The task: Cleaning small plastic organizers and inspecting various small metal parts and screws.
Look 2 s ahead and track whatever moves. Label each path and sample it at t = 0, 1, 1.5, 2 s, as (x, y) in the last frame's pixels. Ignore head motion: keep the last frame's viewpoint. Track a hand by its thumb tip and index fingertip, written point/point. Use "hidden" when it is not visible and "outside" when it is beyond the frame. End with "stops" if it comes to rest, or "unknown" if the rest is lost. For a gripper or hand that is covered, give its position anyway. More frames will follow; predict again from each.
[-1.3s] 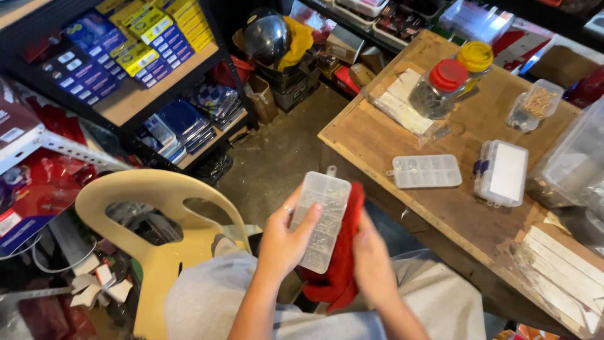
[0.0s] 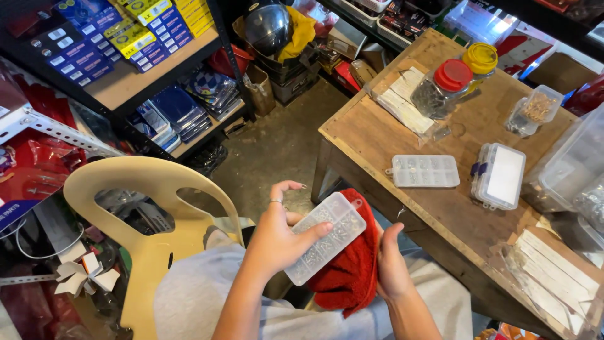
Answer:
clear plastic organizer box with screws: (325, 238) (328, 249) (343, 209) (310, 223)
red cloth: (349, 267) (353, 280) (353, 272) (339, 285)
left hand: (324, 228)/(294, 187) (334, 250)/(316, 191) (309, 209)/(284, 180) (293, 201)/(285, 189)
right hand: (398, 225)/(347, 209) (366, 243)/(361, 220) (377, 239)/(384, 214) (371, 277)/(357, 230)

